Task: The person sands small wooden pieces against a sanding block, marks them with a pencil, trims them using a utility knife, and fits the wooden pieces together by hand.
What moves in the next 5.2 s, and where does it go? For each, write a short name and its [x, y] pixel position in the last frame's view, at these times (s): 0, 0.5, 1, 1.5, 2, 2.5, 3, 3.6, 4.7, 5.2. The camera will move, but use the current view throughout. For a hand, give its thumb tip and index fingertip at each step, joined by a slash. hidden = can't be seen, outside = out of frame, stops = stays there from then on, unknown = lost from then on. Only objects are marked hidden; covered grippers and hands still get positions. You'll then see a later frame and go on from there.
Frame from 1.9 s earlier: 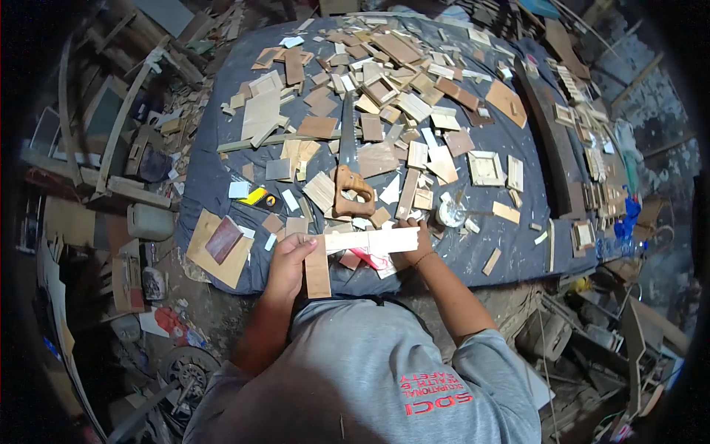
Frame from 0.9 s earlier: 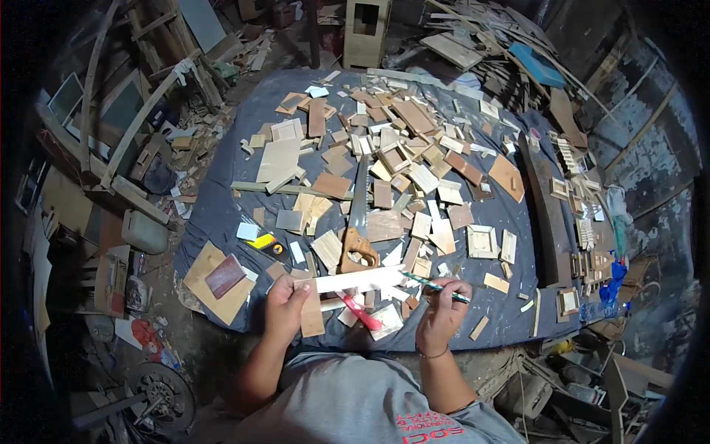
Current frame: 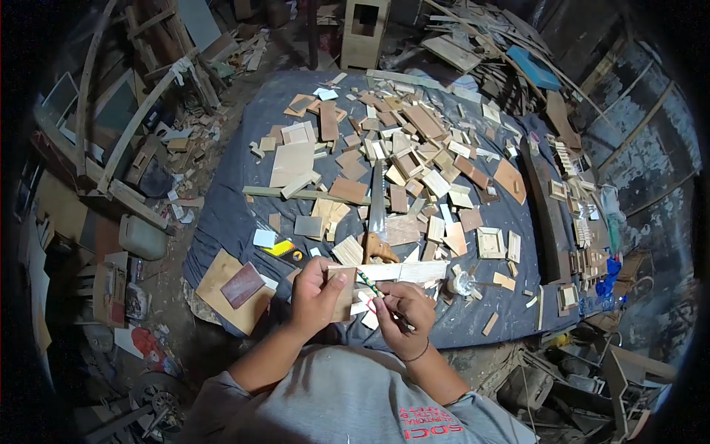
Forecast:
long pale wooden strip: [390, 272] [393, 272] [402, 279] [414, 291] [422, 295] [431, 306] [428, 316] [412, 303] [436, 289] [468, 299]
brown rectangular plywood piece: [342, 295] [339, 291] [344, 297] [356, 309] [365, 316] [374, 324] [375, 331] [362, 322] [392, 317] [428, 327]
green pencil: [379, 295] [391, 321] [401, 308] [403, 312] [410, 322] [424, 332] [422, 340] [451, 343] [474, 329] [471, 326]
left hand: [343, 274]/[340, 275] [345, 266]/[343, 267] [351, 271]/[348, 270] [362, 285]/[358, 282] [369, 292]/[366, 288] [379, 301]/[376, 300] [379, 310]/[378, 306] [364, 300]/[360, 299] [387, 295]/[386, 293] [430, 305]/[426, 301]
right hand: [376, 298]/[390, 303] [378, 304]/[392, 309] [393, 312]/[407, 314] [395, 316]/[411, 321] [400, 325]/[416, 329] [411, 330]/[420, 325] [406, 332]/[416, 333] [435, 340]/[446, 339] [462, 327]/[464, 325] [461, 325]/[468, 320]

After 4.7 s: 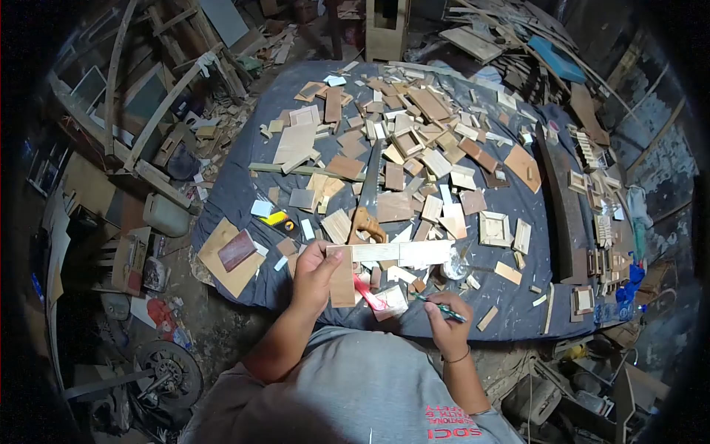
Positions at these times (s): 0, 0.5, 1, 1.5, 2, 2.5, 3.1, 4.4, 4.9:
long pale wooden strip: [394, 253] [430, 268] [419, 255] [408, 247] [367, 244] [290, 241] [256, 244] [265, 246] [247, 246]
brown rectangular plywood piece: [342, 277] [436, 301] [428, 291] [404, 269] [281, 236] [165, 213] [153, 210] [164, 210] [148, 229]
green pencil: [440, 309] [427, 297] [441, 308] [448, 308] hidden hidden hidden hidden hidden
left hand: [338, 252]/[338, 251] [379, 267]/[377, 263] [370, 258]/[369, 254] [358, 247]/[358, 246] [312, 245]/[313, 243] [260, 238]/[261, 238] [237, 238]/[241, 239] [244, 236]/[248, 238] [215, 240]/[218, 240]
right hand: [426, 304]/[429, 301] [411, 294]/[416, 287] [426, 307]/[429, 302] [439, 307]/[454, 309] [393, 277]/[406, 256] [304, 260]/[302, 230] [265, 259]/[265, 235] [275, 264]/[273, 237] [258, 270]/[260, 245]

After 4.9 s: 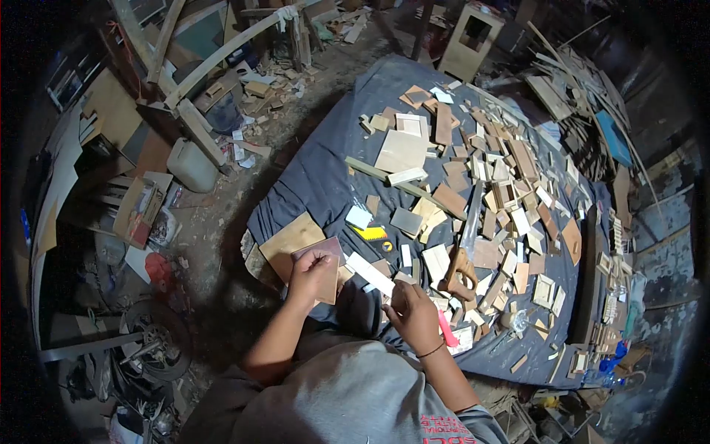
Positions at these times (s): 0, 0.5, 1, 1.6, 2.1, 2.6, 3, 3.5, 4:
long pale wooden strip: [377, 279] [372, 277] [391, 284] [332, 254] [363, 243] [308, 257] [305, 260] stops
brown rectangular plywood piece: [327, 281] [335, 255] [381, 239] stops
pink utility knife: [445, 327] [445, 327] [445, 327] [440, 324] [448, 321] [365, 288] [332, 264] [327, 262] [326, 260]
purple sanding block: [319, 252] [319, 252] [319, 252] [347, 252] [370, 252] stops
left hand: [329, 258]/[332, 259] [323, 246]/[324, 242] [387, 279]/[385, 272] [341, 277]/[323, 248] [357, 263]/[359, 225] [309, 264]/[302, 248] [307, 266]/[304, 256] stops
right hand: [388, 309]/[399, 284] [375, 299]/[377, 300] [382, 298]/[390, 300] [443, 329]/[448, 322] [446, 325]/[450, 322] [363, 287]/[366, 290] [324, 267]/[333, 266] [318, 263]/[328, 264] [313, 263]/[324, 263]

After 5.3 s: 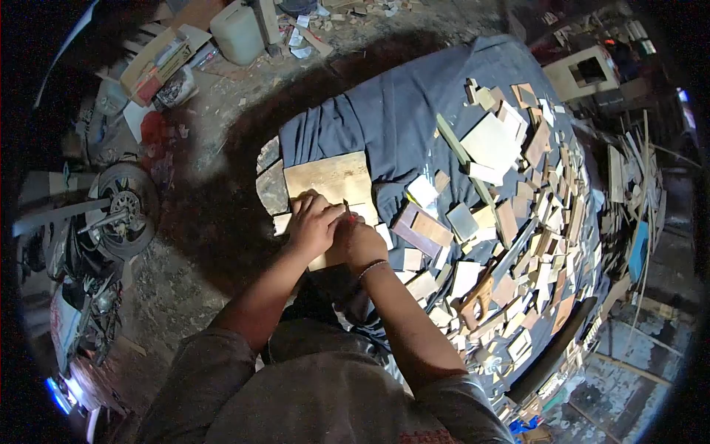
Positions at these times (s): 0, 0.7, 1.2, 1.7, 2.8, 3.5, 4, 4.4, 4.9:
long pale wooden strip: [339, 214] [339, 216] [338, 219] [339, 219] [419, 308] [399, 275] [413, 265] [429, 328] [431, 299]
pink utility knife: [352, 219] [350, 227] [352, 229] [371, 260] [400, 320] stops
left hand: [335, 221]/[342, 208] [341, 222]/[342, 209] [342, 224]/[343, 211] [343, 226]/[342, 209] [414, 322]/[437, 305] [391, 283]/[388, 279] [408, 270]/[400, 260] [430, 348]/[414, 337] [427, 299]/[417, 290]
right hand: [344, 230]/[355, 226] [349, 235]/[358, 235] [350, 240]/[356, 241] [366, 264]/[368, 260] [449, 314]/[432, 316] [411, 288]/[417, 291] [418, 272]/[426, 276] [441, 347]/[433, 343] [437, 313]/[439, 306]

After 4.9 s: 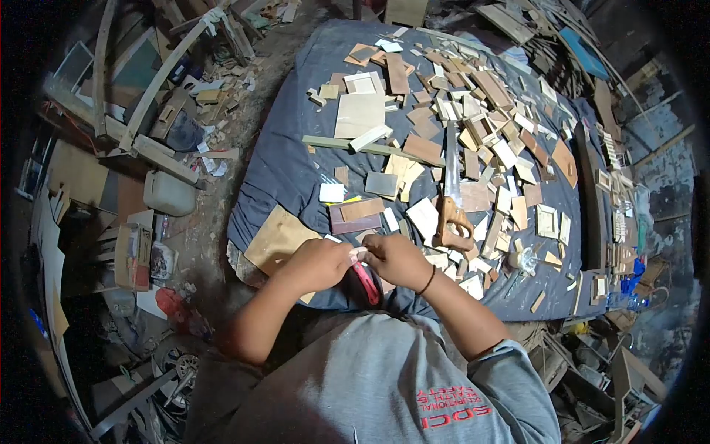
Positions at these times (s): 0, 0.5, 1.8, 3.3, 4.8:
long pale wooden strip: [354, 255] [353, 280] [306, 275] [303, 251] [304, 245]
pink utility knife: [367, 284] [367, 284] [355, 266] [305, 255] [411, 274]
left hand: [351, 258]/[343, 257] [360, 283]/[353, 299] [299, 254]/[292, 256] [304, 260]/[298, 262] [317, 257]/[311, 239]
right hand: [362, 260]/[365, 255] [367, 277]/[359, 286] [357, 277]/[366, 269] [313, 264]/[320, 258] [407, 276]/[411, 274]

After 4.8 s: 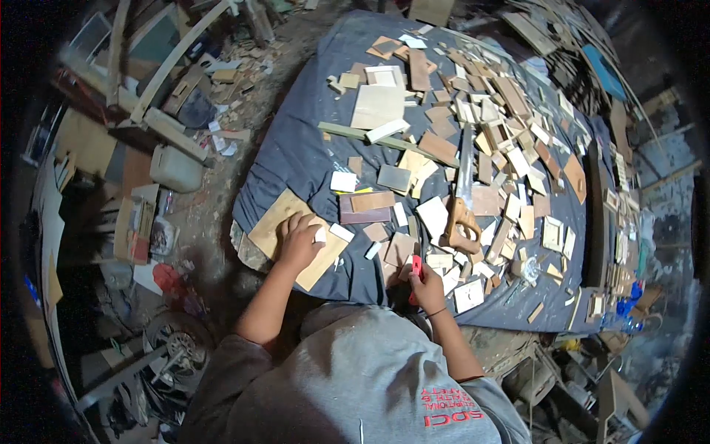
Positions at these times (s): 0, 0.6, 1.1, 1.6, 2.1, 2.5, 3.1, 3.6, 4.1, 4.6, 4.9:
long pale wooden strip: [311, 232] [291, 252] stops
pink utility knife: [416, 271] [403, 267] [409, 287] [415, 316] [441, 360] [461, 366] [492, 344] [499, 332] [494, 300] [509, 306] [509, 306]
small pale wooden tile: [321, 234] [368, 255] [387, 276] [407, 305] [449, 349] [472, 359] [487, 365] [503, 364] [475, 287] [414, 299] [388, 286]
left hand: [323, 245]/[319, 226] [368, 253]/[374, 249] [382, 273]/[384, 277] [400, 306]/[405, 301] [447, 345]/[445, 347] [472, 354]/[467, 358] [489, 357]/[484, 360] [512, 354]/[508, 352] [475, 288]/[475, 283] [415, 299]/[415, 294] [394, 286]/[393, 283]
right hand: [412, 273]/[416, 272] [389, 274]/[387, 266] [404, 283]/[402, 275] [413, 336]/[425, 316] [451, 373]/[464, 360] [477, 377]/[488, 366] [509, 350]/[510, 350] [516, 338]/[519, 343] [500, 300]/[505, 297] [495, 296]/[503, 287] [476, 278]/[482, 272]

